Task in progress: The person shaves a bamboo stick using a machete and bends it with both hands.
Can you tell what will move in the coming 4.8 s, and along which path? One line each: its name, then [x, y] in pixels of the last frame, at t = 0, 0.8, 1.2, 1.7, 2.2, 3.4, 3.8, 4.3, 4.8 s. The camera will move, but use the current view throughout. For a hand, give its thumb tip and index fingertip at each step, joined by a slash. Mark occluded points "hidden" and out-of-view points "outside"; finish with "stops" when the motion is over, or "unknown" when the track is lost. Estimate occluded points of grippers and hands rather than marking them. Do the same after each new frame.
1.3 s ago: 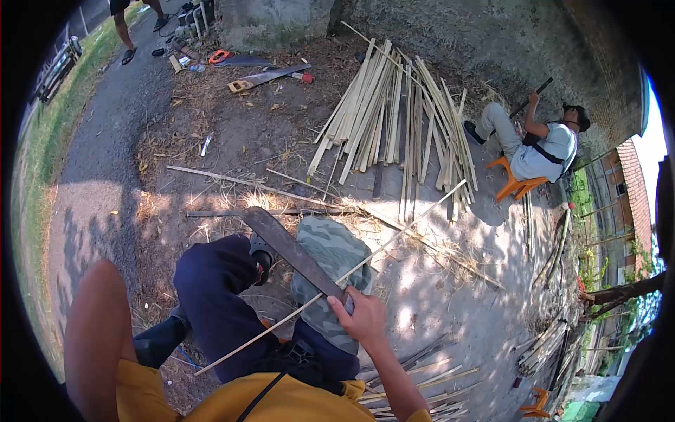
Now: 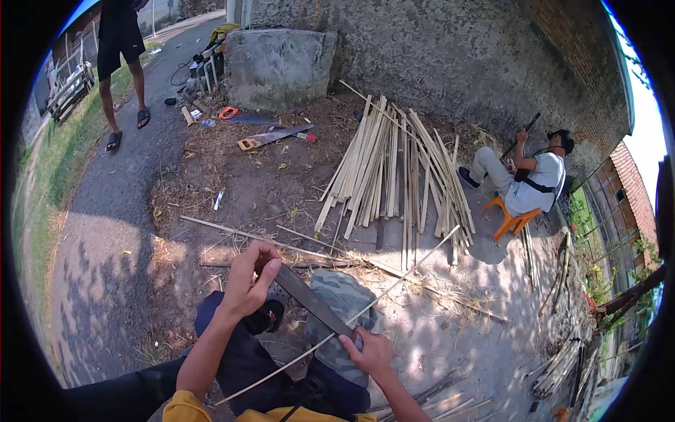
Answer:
thin bamboo stick: [346, 325] [346, 327] [358, 319] [339, 326] [333, 328] [313, 351] [322, 339] [323, 344] [304, 357]
left hand: [277, 260]/[274, 258] [310, 341]/[293, 340] [325, 352]/[322, 360] [311, 356]/[308, 364] [302, 357]/[299, 366] [269, 388]/[265, 393] [303, 359]/[288, 344] [316, 349]/[312, 356] [296, 366]/[293, 374]

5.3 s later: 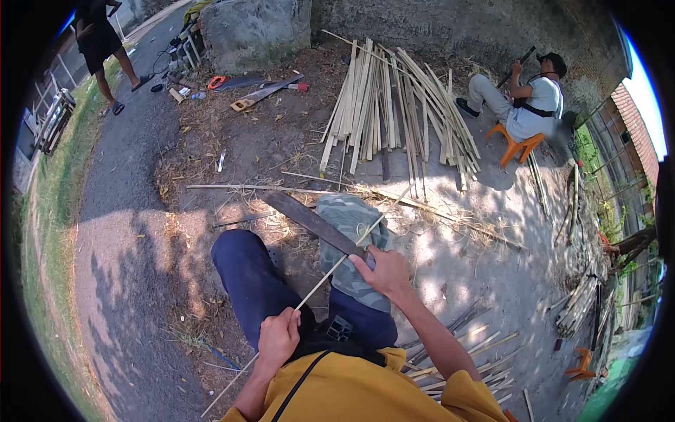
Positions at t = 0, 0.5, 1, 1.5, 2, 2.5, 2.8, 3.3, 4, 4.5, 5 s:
machete: [321, 227] [328, 225] [332, 224] [335, 221] [325, 225] [325, 225] [330, 224] [328, 229] [416, 210] [412, 213] [373, 223]
thin bamboo stick: [311, 293] [287, 315] [295, 310] [288, 315] [281, 323] [259, 347] [287, 308] [325, 285] [284, 252] [336, 252] [335, 255]
left hand: [297, 309]/[294, 320] [266, 339]/[261, 346] [338, 271]/[333, 269] [328, 278]/[327, 282] [315, 286]/[316, 293] [288, 315]/[289, 323] [321, 276]/[320, 284] [335, 276]/[330, 274] [253, 274]/[259, 274] [343, 250]/[341, 246] [302, 295]/[296, 283]
right hand: [352, 257]/[368, 251] [354, 257]/[370, 251] [360, 255]/[375, 249] [361, 254]/[376, 249] [354, 254]/[368, 249] [353, 256]/[369, 253] [359, 258]/[372, 257] [358, 257]/[374, 254] [417, 249]/[409, 260] [417, 258]/[410, 273] [383, 260]/[386, 273]

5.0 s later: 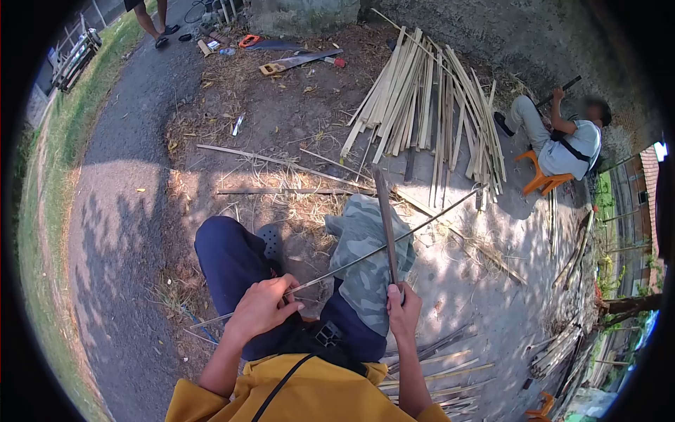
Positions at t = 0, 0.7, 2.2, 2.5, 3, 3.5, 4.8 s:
machete: [389, 237] [401, 240] [332, 237] [331, 239] [337, 236] [327, 242] [327, 239]
thin bamboo stick: [343, 267] [381, 249] [372, 256] [370, 258] [368, 262] [369, 259] [345, 280]
left hand: [298, 303]/[294, 289] [340, 278]/[336, 274] [339, 285]/[342, 279] [335, 287]/[339, 278] [331, 291]/[334, 283] [332, 289]/[335, 282] [304, 312]/[309, 301]
right hand: [391, 280]/[390, 292] [398, 292]/[398, 296] [361, 280]/[380, 281] stops

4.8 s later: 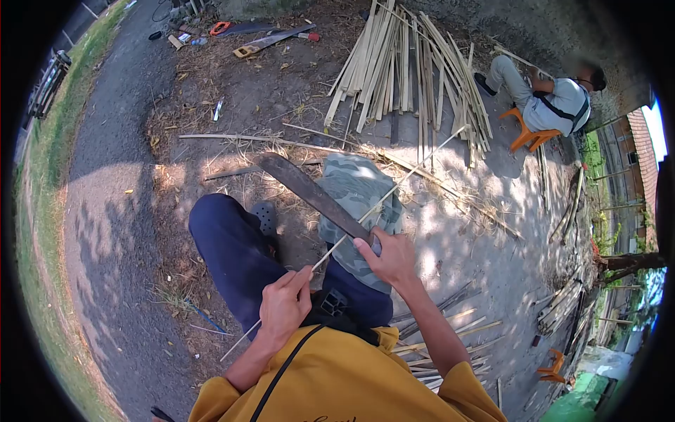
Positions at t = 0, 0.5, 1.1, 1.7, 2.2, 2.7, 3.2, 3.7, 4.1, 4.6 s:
machete: [321, 200] [321, 204] [314, 208] [312, 211] [336, 192] [337, 192] [346, 187] [353, 185] [359, 187] [352, 189]
thin bamboo stick: [344, 238] [376, 211] [370, 210] [361, 217] [339, 248] [302, 277] [267, 293] [261, 278] [281, 278] [297, 279]
left hand: [306, 278]/[310, 266] [344, 238]/[346, 237] [337, 242]/[340, 245] [328, 252]/[334, 253] [299, 287]/[304, 286] [235, 336]/[242, 337] [174, 361]/[178, 359] [174, 342]/[173, 329] [329, 265]/[320, 231] [356, 236]/[354, 244]
right hand: [356, 239]/[375, 240] [357, 241]/[376, 242] [349, 243]/[372, 243] [346, 244]/[367, 241] [360, 232]/[375, 232] [364, 232]/[378, 234] [369, 228]/[380, 231] [374, 232]/[385, 236] stops

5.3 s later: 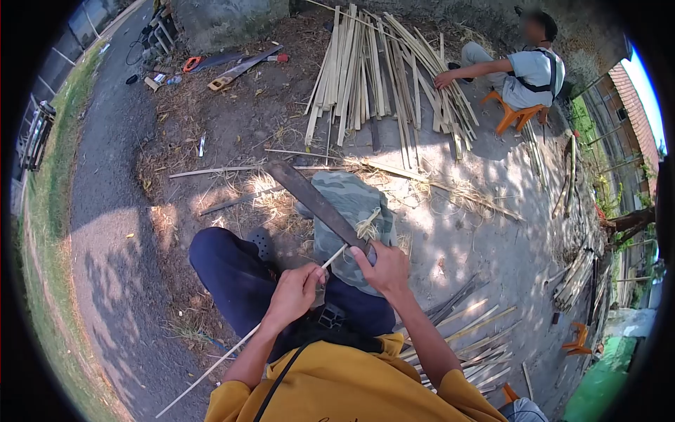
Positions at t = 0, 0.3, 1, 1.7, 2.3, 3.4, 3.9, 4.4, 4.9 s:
machete: [322, 208] [312, 214] [320, 208] [359, 196] [419, 228] [398, 249] stops
thin bamboo stick: [276, 309] [273, 317] [263, 341] [202, 319] [213, 193] [269, 153] [318, 158] [303, 169] [301, 157]
left hand: [320, 267]/[319, 277] [317, 268]/[318, 279] [300, 290]/[300, 298] [221, 277]/[227, 288] [270, 159]/[269, 159] [331, 196]/[332, 138] [174, 162]/[163, 141] [160, 181]/[146, 180] [164, 194]/[150, 202]
right hand: [350, 250]/[367, 248] [343, 255]/[362, 253] [344, 247]/[362, 245] [377, 235]/[374, 251] [416, 244]/[415, 259] [422, 194]/[420, 195] [477, 201]/[472, 208] [471, 186]/[474, 186] [465, 179]/[470, 181]

